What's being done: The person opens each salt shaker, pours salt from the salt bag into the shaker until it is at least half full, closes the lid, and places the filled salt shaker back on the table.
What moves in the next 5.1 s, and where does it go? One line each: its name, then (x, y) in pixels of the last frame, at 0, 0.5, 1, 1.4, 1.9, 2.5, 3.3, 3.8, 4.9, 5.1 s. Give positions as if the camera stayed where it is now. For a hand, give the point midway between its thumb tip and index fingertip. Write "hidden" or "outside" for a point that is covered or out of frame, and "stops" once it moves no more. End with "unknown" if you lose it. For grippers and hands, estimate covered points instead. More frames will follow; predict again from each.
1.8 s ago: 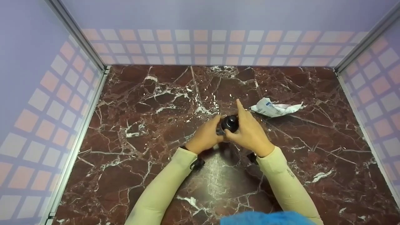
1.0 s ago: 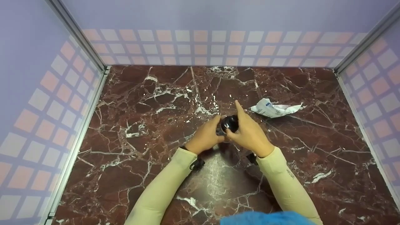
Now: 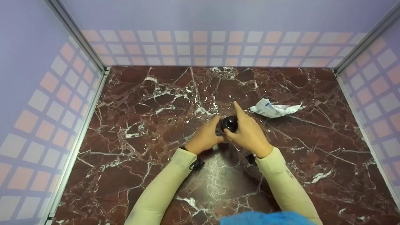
right hand: (228, 113) (228, 114) (228, 115) (227, 115) (228, 115) (227, 118) (226, 121) (228, 120) (231, 117) (232, 116)

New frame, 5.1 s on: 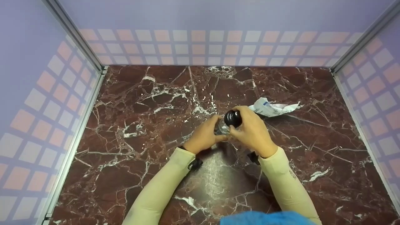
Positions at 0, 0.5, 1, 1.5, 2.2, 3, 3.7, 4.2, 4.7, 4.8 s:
black salt shaker lid: (233, 119) (235, 117) (236, 116) (244, 112) (250, 123) stops
right hand: (230, 115) (232, 113) (233, 112) (240, 108) (248, 119) (257, 99) (264, 109) (264, 107) (267, 101) (269, 99)

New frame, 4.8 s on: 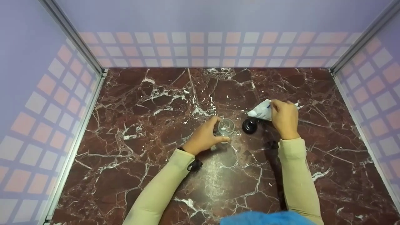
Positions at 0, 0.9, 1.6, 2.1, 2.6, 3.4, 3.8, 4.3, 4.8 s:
white salt bag with blue print: (266, 110) (263, 109) (243, 128) (239, 135) (236, 136) (239, 138) (243, 142) (246, 143) (250, 137)
left hand: (224, 128) (222, 129) (237, 116) (236, 122) (233, 123) (232, 123) (237, 128) (247, 127) (249, 122)
right hand: (268, 100) (271, 95) (247, 114) (240, 121) (237, 124) (251, 132) (253, 129) (255, 127) (267, 120)

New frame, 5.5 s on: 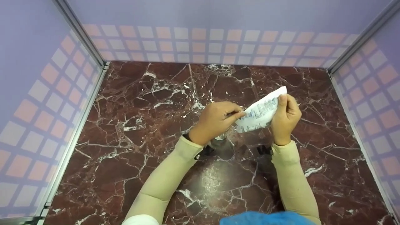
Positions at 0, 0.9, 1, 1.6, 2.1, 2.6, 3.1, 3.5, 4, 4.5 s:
white salt bag with blue print: (260, 113) (258, 112) (257, 112) (255, 112) (254, 113) stops
left hand: (243, 112) (235, 113) (234, 113) (232, 114) (231, 114) stops
right hand: (277, 94) (273, 96) (272, 96) (270, 97) (268, 97) (266, 98) (263, 99) stops

